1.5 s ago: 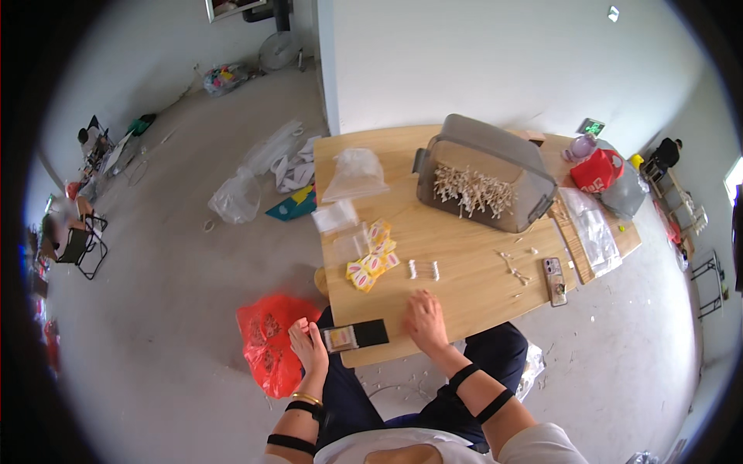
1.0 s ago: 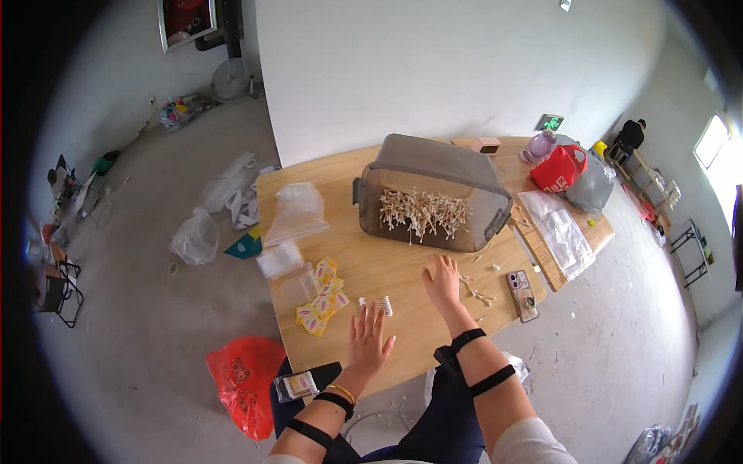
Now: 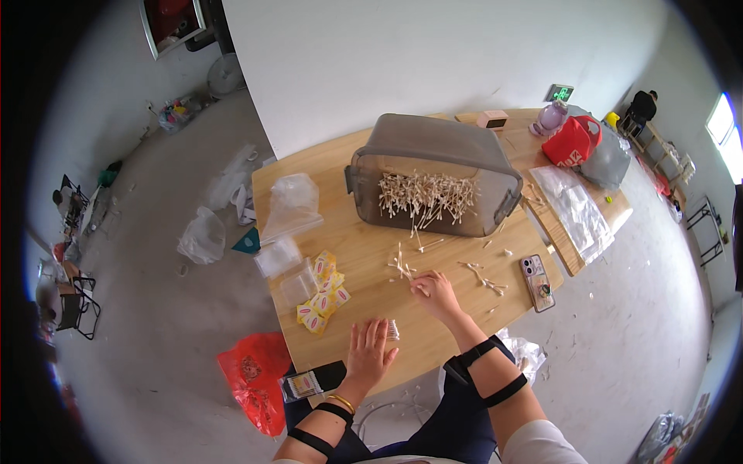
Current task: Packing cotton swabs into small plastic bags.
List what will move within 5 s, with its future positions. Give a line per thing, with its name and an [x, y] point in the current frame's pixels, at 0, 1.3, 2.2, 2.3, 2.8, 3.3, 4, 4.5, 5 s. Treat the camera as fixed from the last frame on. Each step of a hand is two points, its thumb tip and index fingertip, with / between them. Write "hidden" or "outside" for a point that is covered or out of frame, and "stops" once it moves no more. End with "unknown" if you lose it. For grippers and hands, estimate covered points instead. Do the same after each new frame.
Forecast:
left hand: [396, 351]/[383, 322] [392, 332]/[377, 302] [391, 337]/[376, 305] [391, 338]/[377, 306] [387, 342]/[377, 310] [387, 339]/[377, 309] stops
right hand: [412, 291]/[413, 281] [400, 270]/[399, 269] [408, 262]/[418, 250] [412, 251]/[429, 239] [409, 243]/[416, 241] [397, 284]/[397, 275] [407, 289]/[406, 286] [378, 276]/[379, 271] [412, 314]/[410, 310]

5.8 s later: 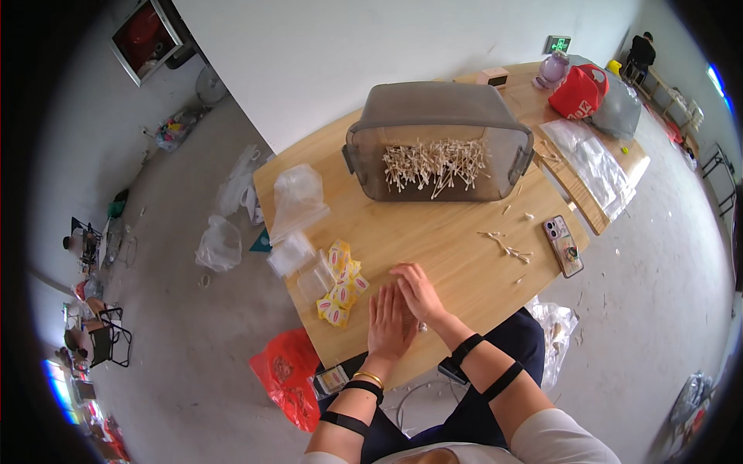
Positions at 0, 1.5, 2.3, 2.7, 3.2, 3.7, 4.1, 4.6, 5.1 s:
row of cotton swabs: hidden hidden [402, 317] [404, 311] [407, 316] [407, 317] [412, 326] [416, 330] [421, 328]
right hand: [404, 278]/[397, 269] [434, 281]/[437, 267] [420, 294]/[416, 277] [454, 312]/[448, 296] [452, 328]/[448, 312] [421, 329]/[413, 313] [420, 322]/[413, 313] [426, 327]/[418, 316] [424, 345]/[433, 309]

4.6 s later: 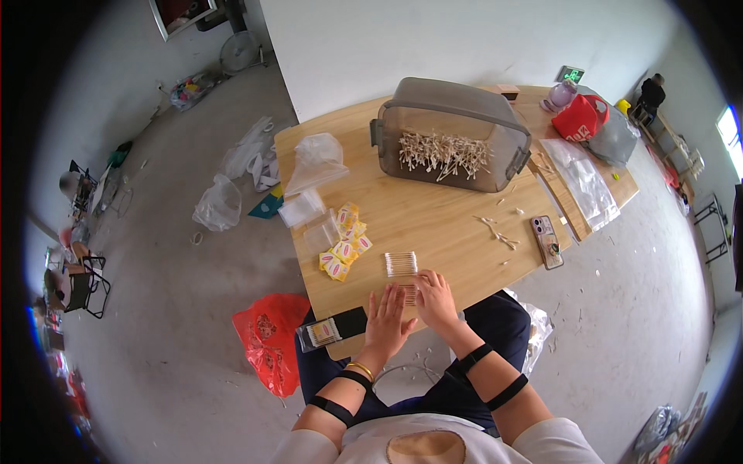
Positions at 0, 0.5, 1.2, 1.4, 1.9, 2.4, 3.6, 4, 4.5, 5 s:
row of cotton swabs: [407, 296] [412, 294] [401, 297] [407, 297] [397, 300] [395, 299] [394, 299] [395, 300] [389, 300] [379, 306]
left hand: [415, 321]/[402, 290] [417, 324]/[405, 290] [405, 313]/[386, 280] [416, 315]/[402, 282] [403, 314]/[378, 281] [400, 313]/[374, 284] [384, 295]/[386, 282] [391, 285]/[395, 279] [382, 295]/[382, 281] [297, 315]/[285, 311]
right hand: [417, 295]/[411, 283] [412, 313]/[426, 279] unknown

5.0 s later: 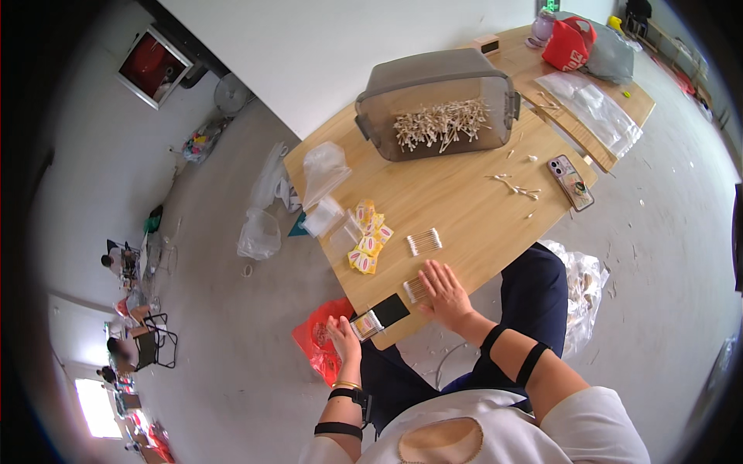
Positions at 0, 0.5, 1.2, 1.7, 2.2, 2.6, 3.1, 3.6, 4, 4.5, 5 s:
row of cotton swabs: [416, 289] [390, 311] [385, 317] hidden hidden hidden hidden hidden hidden hidden hidden
left hand: [344, 315]/[334, 314] [349, 310]/[365, 322] [348, 318]/[365, 330] [338, 323]/[350, 326] [442, 270]/[426, 247] [447, 260]/[429, 234] stops
right hand: [417, 309]/[421, 271] [397, 329]/[392, 294] [391, 333]/[388, 295] [405, 303]/[401, 272] [465, 215]/[466, 196] [426, 170]/[423, 155] [431, 181]/[427, 167] [437, 207]/[427, 199] [423, 199]/[418, 197] [431, 191]/[429, 189] [436, 211]/[434, 209]

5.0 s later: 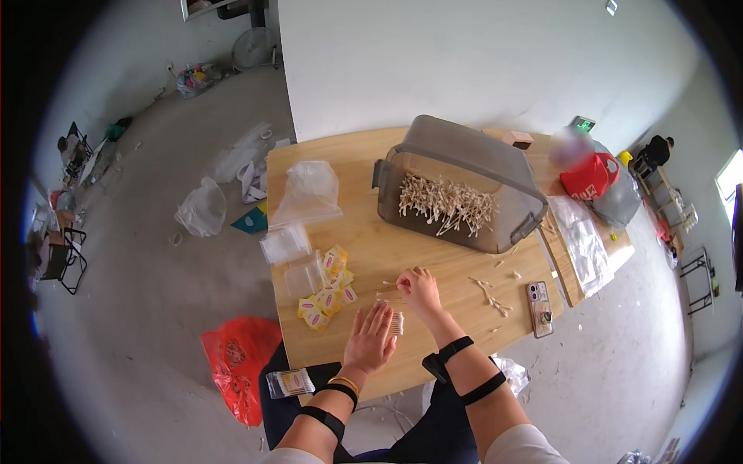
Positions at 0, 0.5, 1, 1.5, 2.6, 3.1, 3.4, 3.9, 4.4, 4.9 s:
row of cotton swabs: [395, 321] [392, 321] [390, 322] [388, 324] [386, 324] [378, 324] [380, 327] [376, 326] [330, 366] [313, 373]
left hand: [393, 339]/[389, 309] [392, 339]/[384, 307] [393, 336]/[377, 302] [391, 336]/[384, 303] [386, 339]/[378, 310] [381, 340]/[364, 306] [383, 343]/[372, 310] [362, 338]/[350, 309] [264, 353]/[266, 357] [269, 351]/[286, 363]
right hand: [402, 286]/[401, 283] [411, 290]/[408, 287] [391, 304]/[385, 292] [421, 324]/[420, 311] [404, 332]/[406, 314] [370, 345]/[396, 310] [369, 345]/[392, 311] [364, 344]/[388, 310] [330, 380]/[340, 344] [319, 386]/[323, 353]

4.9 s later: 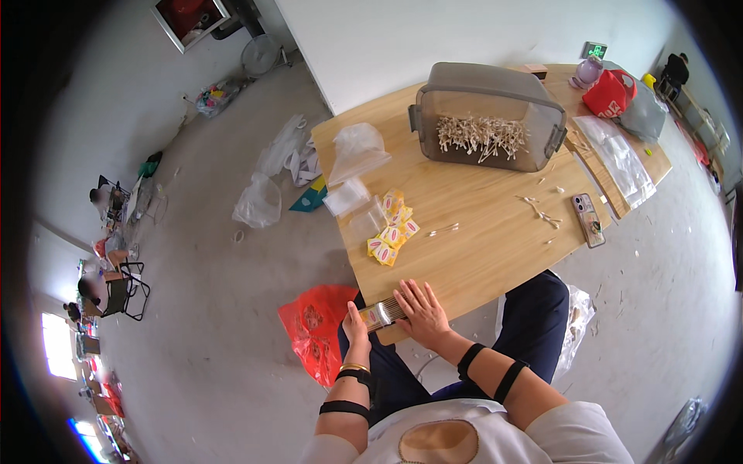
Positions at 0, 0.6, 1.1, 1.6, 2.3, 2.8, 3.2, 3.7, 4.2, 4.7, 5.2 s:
loose bunch of cotton swabs: hidden hidden hidden hidden [442, 168] [445, 215] [443, 230] [450, 240] stops
left hand: [346, 301]/[363, 312] [349, 302]/[358, 317] [383, 292]/[376, 289] [459, 262]/[446, 233] [456, 263]/[447, 236] [453, 262]/[447, 236] [454, 262]/[447, 234] [457, 263]/[448, 236] [455, 263]/[448, 237] [455, 263]/[444, 237] [455, 257]/[445, 223]
right hand: [396, 324]/[396, 290] [382, 335]/[389, 294] [458, 258]/[462, 236] [456, 177]/[456, 161] [458, 197]/[453, 183] [455, 214]/[457, 200] [452, 227]/[449, 221] [425, 211]/[432, 205] [445, 202]/[437, 196] [445, 222]/[446, 219] [483, 238]/[479, 231]

